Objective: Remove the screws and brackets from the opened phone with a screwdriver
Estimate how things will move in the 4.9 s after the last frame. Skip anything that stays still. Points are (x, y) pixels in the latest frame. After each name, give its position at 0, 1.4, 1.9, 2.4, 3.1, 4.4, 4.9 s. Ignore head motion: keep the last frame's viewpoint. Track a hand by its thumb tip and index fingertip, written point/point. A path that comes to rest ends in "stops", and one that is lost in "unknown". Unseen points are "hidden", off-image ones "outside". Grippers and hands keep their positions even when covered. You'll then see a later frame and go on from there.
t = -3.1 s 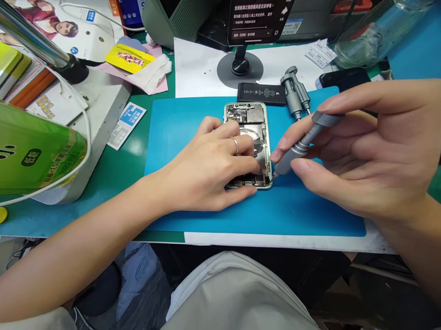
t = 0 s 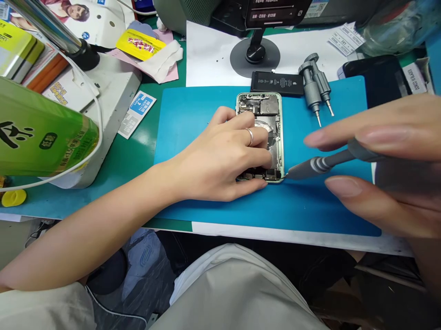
gray precision screwdriver: (327, 163) (353, 165) (342, 168) (346, 166) (342, 165) hidden (333, 172)
left hand: (267, 179)/(262, 171) (279, 185)/(269, 176) (278, 181)/(268, 175) (278, 180)/(263, 175) (273, 180)/(264, 172) (270, 178)/(261, 170) (268, 179)/(259, 170)
right hand: (322, 174)/(331, 142) (361, 180)/(375, 161) (356, 188)/(369, 167) (352, 175)/(377, 159) (332, 170)/(361, 157) unknown

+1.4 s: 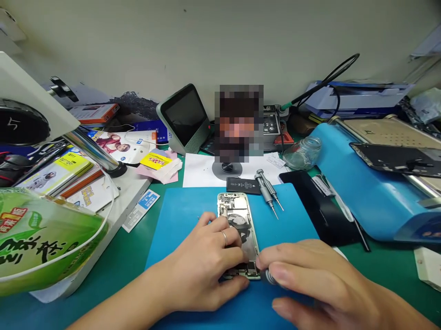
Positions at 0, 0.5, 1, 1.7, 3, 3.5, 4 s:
left hand: (251, 283)/(243, 270) (250, 278)/(242, 269) (249, 276)/(238, 270) (246, 276)/(240, 265) (243, 274)/(237, 263) stops
right hand: (282, 286)/(273, 276) (282, 292)/(276, 278) (281, 279)/(272, 276) (275, 271)/(268, 272) unknown

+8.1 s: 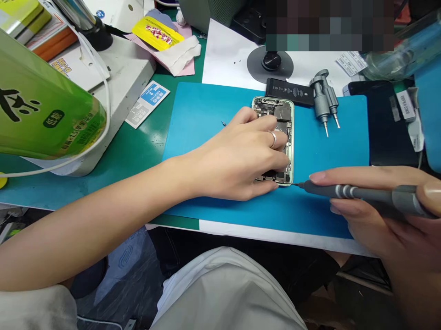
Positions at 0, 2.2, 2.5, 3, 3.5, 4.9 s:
gray precision screwdriver: (358, 192) (386, 112) (389, 105) (427, 98) (316, 37) (389, 74)
right hand: (326, 196)/(304, 180) (370, 131)/(381, 89) (374, 125)/(407, 75) (403, 108)/outside (296, 66)/(293, 24) (432, 37)/(410, 31)

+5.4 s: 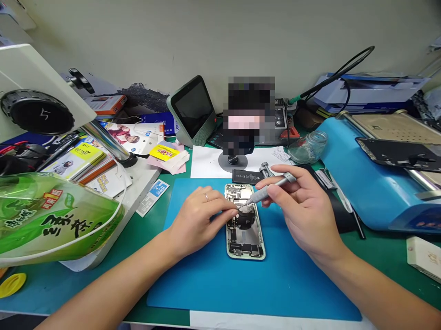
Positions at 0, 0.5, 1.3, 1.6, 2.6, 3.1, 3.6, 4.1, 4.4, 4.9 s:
gray precision screwdriver: (267, 191) (258, 174) (312, 196) (307, 206) (299, 229) (298, 229) (298, 228) (298, 227) (295, 224) (286, 211)
left hand: (234, 209)/(236, 211) (235, 209)/(236, 209) (239, 209)/(241, 214) (234, 206)/(236, 213) (235, 208)/(241, 218) (236, 208)/(237, 218) (237, 213)/(238, 227) (240, 213)/(236, 231) (244, 213)/(235, 230) (237, 208)/(234, 225)
right hand: (268, 182)/(270, 168) (246, 168)/(241, 155) (316, 189)/(284, 199) (314, 204)/(305, 183) (284, 227)/(294, 218) unknown

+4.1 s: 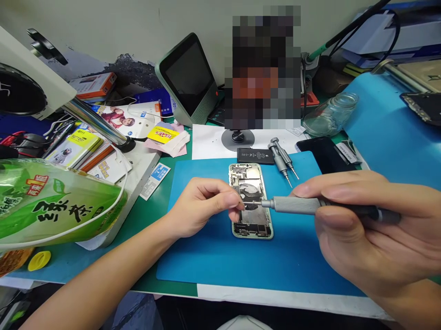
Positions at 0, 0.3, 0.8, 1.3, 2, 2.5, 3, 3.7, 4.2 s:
gray precision screwdriver: (320, 207) (316, 203) (304, 189) (305, 181) (302, 177) (295, 168) (289, 192) (274, 206) (273, 213)
left hand: (246, 193)/(242, 212) (251, 193)/(240, 212) (243, 188)/(240, 206) (244, 188)/(243, 205) (238, 179)/(249, 199) (239, 198)/(248, 191) (250, 251)/(254, 222) (250, 254)/(253, 230) (250, 255)/(252, 230)
right hand: (301, 202)/(323, 186) (300, 201)/(318, 185) (294, 196)/(326, 163) (287, 189)/(344, 148) (285, 184)/(340, 140) (292, 172)/(320, 132) (285, 194)/(288, 158) (272, 212)/(269, 178) (274, 221)/(271, 192)

